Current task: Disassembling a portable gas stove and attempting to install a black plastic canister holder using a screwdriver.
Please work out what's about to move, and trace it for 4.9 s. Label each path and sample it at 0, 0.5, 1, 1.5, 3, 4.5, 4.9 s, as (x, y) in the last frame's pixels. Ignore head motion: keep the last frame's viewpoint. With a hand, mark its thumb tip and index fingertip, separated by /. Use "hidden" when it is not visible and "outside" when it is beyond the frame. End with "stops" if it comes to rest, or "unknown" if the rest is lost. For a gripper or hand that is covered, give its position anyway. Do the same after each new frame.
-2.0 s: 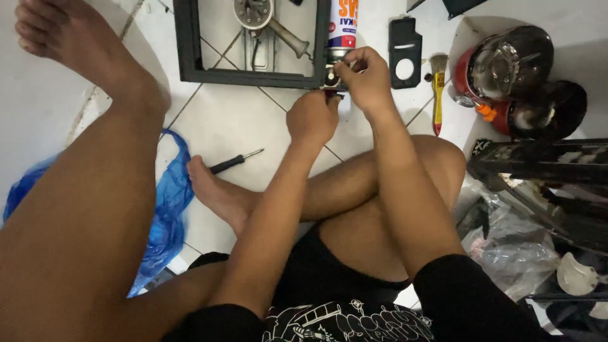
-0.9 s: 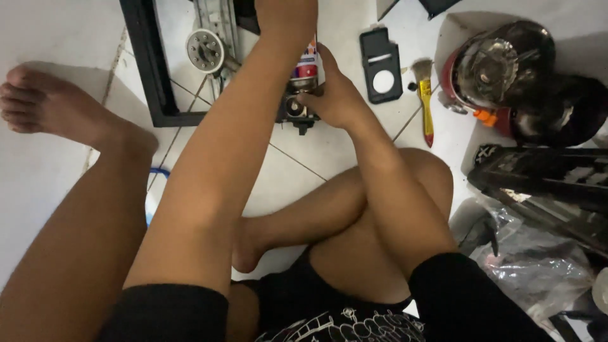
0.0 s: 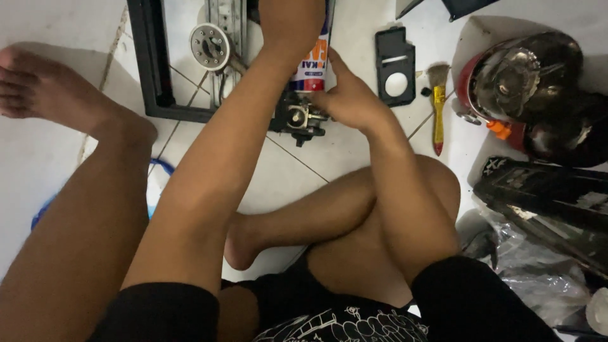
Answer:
butane gas canister: (313, 55) (308, 42) (311, 37) (317, 24) (428, 33) hidden hidden
left hand: outside/(309, 2) (266, 132)/(264, 124) (258, 119)/(282, 117) (276, 115)/(289, 118) (280, 114)/(290, 118) (304, 120)/(308, 116) outside
right hand: (319, 99)/(329, 49) (312, 86)/(327, 40) (315, 72)/(328, 37) (312, 27)/outside (510, 14)/outside (481, 140)/(463, 122) (288, 129)/(265, 90)

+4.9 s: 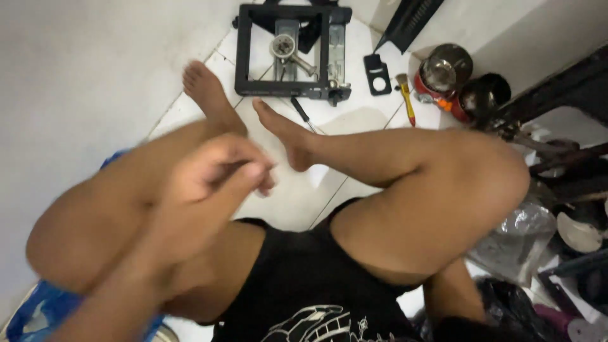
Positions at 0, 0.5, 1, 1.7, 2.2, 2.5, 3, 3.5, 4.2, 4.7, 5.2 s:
black-handled screwdriver: (302, 113) (302, 113) (302, 113) (302, 113) (290, 132) (248, 45) (209, 33) (203, 32) (247, 36) (272, 49) (266, 5)
left hand: (256, 175)/(268, 166) (154, 58)/(164, 55) (143, 94)/(160, 107) (266, 99)/(268, 97) (234, 105)/(240, 104) (237, 102)/(237, 101) (243, 118)/(244, 117) (248, 122)/(247, 116) (230, 92)/(241, 85) unknown
right hand: (322, 87)/(304, 83) (419, 95)/(404, 84) (322, 149)/(307, 161) (337, 116)/(339, 113) (323, 152)/(331, 152) (317, 89)/(324, 91) (310, 93)/(296, 76) (308, 90)/(292, 74) (321, 83)/(310, 63) (325, 87)/(316, 69) (326, 79)/(316, 56)

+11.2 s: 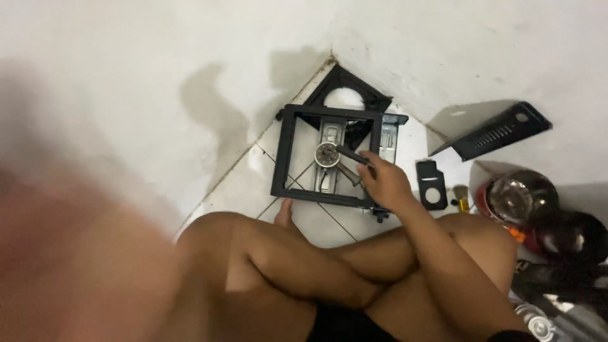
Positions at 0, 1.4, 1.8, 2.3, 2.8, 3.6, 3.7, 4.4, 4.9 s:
black-handled screwdriver: (356, 158) (347, 153) (347, 152) (335, 163) (332, 162) (332, 161) (329, 163) (338, 157) (337, 153)
left hand: (204, 177)/(63, 130) (316, 153)/(311, 135) (306, 138)/(292, 127) (292, 131)/(283, 126) (294, 137)/(284, 130) (293, 141)/(284, 133) (293, 141)/(284, 133) (282, 157)/(268, 133) (281, 158)/(267, 135)
right hand: (361, 169)/(363, 154) (354, 163)/(354, 151) (354, 161)/(353, 149) (345, 171)/(344, 161) (342, 169)/(342, 160) (342, 168)/(340, 158) (339, 171)/(337, 161) (348, 166)/(346, 156) (348, 161)/(346, 153)

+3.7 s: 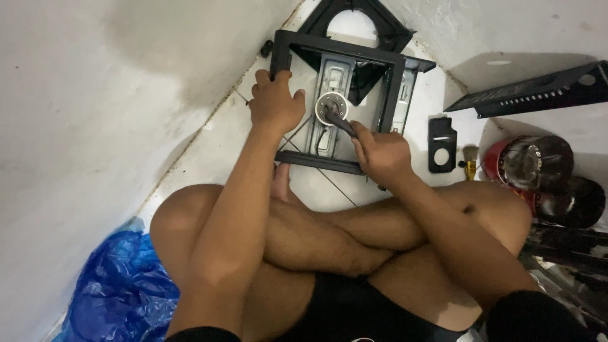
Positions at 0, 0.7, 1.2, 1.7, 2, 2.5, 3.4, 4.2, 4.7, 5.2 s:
black-handled screwdriver: (345, 125) (357, 118) (356, 114) (358, 111) (360, 105) (384, 76) (337, 86) (338, 92) (337, 100) (333, 104)
left hand: (299, 91)/(287, 77) (282, 109)/(264, 75) (281, 110)/(263, 77) (282, 109)/(261, 77) (282, 108)/(262, 78) (338, 88)/(338, 69) (331, 96)/(332, 73) (327, 99)/(334, 83) (330, 112)/(338, 89) (332, 106)/(338, 101)
right hand: (356, 137)/(355, 125) (369, 131)/(367, 118) (370, 126)/(368, 114) (369, 123)/(367, 106) (374, 123)/(366, 107) (373, 103)/(371, 84) (336, 114)/(335, 105) (333, 113)/(334, 106) (352, 108)/(339, 90) (332, 107)/(332, 95)

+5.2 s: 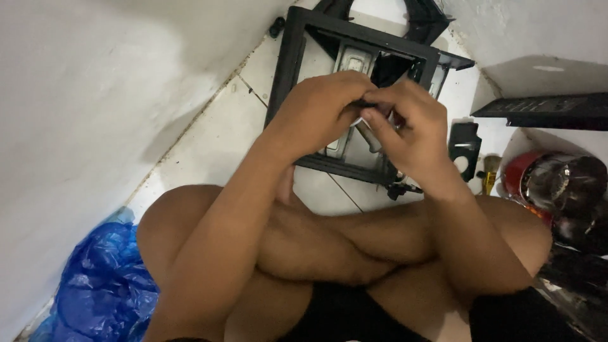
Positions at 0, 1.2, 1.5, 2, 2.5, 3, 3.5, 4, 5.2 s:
black-handled screwdriver: (365, 104) (348, 98) stops
left hand: (363, 105)/(372, 99) (357, 113)/(344, 100) (359, 111)/(343, 101) (357, 113)/(344, 100) (358, 112)/(342, 102) (356, 115)/(347, 98) (352, 112)/(346, 103) (348, 110)/(347, 105) (356, 112)/(341, 98)
right hand: (364, 107)/(366, 93) (362, 110)/(354, 90) (364, 110)/(354, 92) (362, 110)/(352, 92) (364, 111)/(352, 94) (359, 111)/(354, 93) (358, 108)/(355, 93) (355, 107)/(355, 91) (361, 110)/(349, 93)

